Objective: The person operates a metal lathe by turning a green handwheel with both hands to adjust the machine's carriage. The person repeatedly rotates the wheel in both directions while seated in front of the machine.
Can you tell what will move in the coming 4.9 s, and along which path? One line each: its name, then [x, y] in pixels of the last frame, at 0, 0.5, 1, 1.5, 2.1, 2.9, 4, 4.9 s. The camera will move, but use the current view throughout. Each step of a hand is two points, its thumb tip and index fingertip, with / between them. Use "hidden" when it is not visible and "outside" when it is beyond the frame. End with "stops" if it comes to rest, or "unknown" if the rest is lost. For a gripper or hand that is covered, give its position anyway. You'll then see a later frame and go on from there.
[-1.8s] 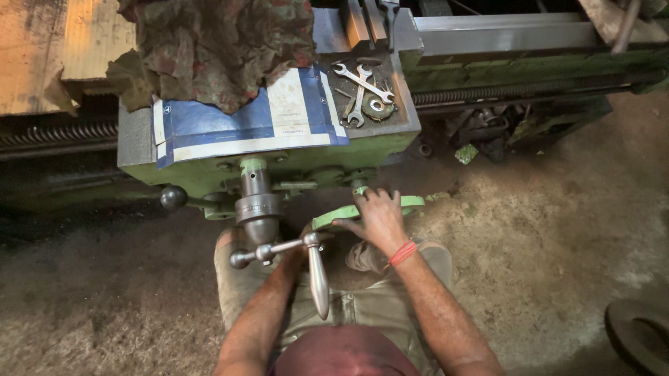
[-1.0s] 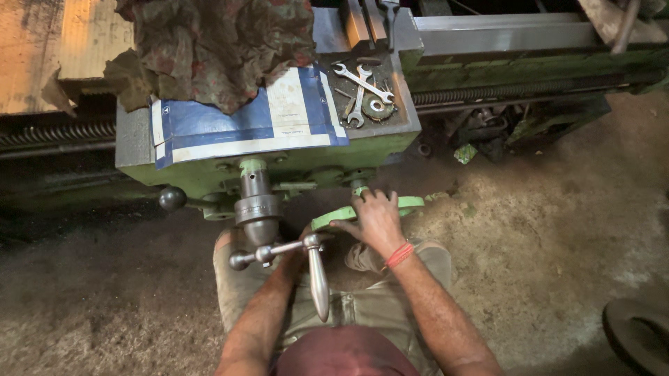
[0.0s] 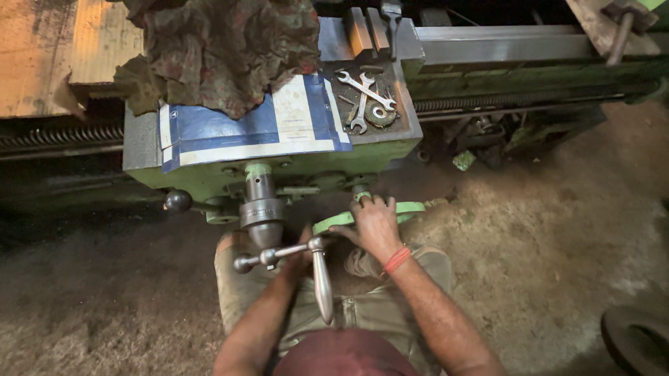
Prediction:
left hand: [337, 237]/[326, 211] [341, 229]/[336, 213] [350, 221]/[338, 208] [343, 231]/[332, 212] [330, 236]/[321, 223] [332, 229]/[321, 221] [332, 230]/[323, 215] [345, 223]/[333, 208]
right hand: [332, 230]/[355, 208] [330, 229]/[351, 209] [359, 222]/[375, 193] [371, 221]/[388, 192] [360, 228]/[379, 206] [353, 228]/[372, 205] [353, 227]/[370, 203] [363, 217]/[378, 191]

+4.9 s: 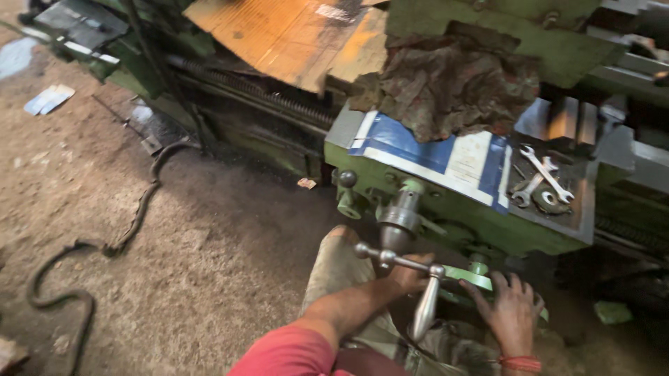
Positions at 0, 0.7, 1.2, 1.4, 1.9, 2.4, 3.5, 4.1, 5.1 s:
left hand: [441, 282]/[436, 261] [444, 281]/[451, 257] [442, 283]/[445, 267] [428, 282]/[427, 263] [431, 273]/[435, 254] [430, 275]/[436, 253] [431, 278]/[434, 256] [430, 276]/[432, 254] [426, 274]/[425, 260]
right hand: [465, 287]/[494, 273] [470, 268]/[492, 252] [469, 284]/[493, 269] [453, 284]/[481, 272] [434, 276]/[465, 265] [435, 275]/[464, 268] [453, 282]/[485, 275] [449, 280]/[482, 276] [443, 279]/[477, 269]

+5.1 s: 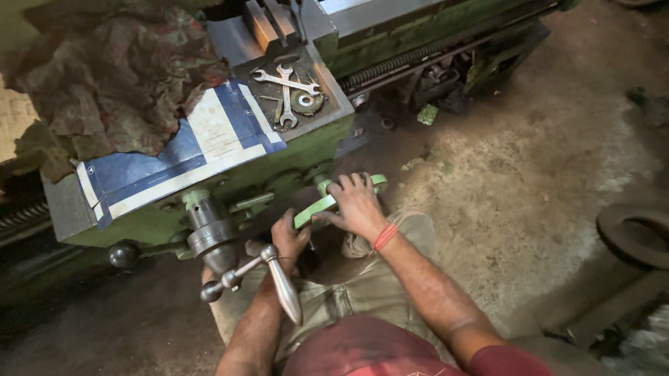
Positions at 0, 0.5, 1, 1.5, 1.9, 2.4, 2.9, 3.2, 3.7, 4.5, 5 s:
left hand: [310, 221]/[299, 212] [314, 219]/[300, 212] [318, 218]/[303, 206] [319, 215]/[304, 200] [319, 214]/[305, 207] [317, 215]/[302, 203] [318, 216]/[301, 202] [317, 217]/[300, 202] [317, 216]/[299, 201] [315, 220]/[298, 205] [306, 232]/[297, 225]
right hand: [315, 219]/[328, 187] [316, 218]/[330, 187] [320, 216]/[333, 186] [320, 216]/[333, 185] [322, 216]/[333, 186] [321, 216]/[332, 185] [319, 217]/[331, 187] [319, 218]/[330, 187] [318, 218]/[329, 189] [313, 222]/[324, 195] [305, 230]/[319, 205]

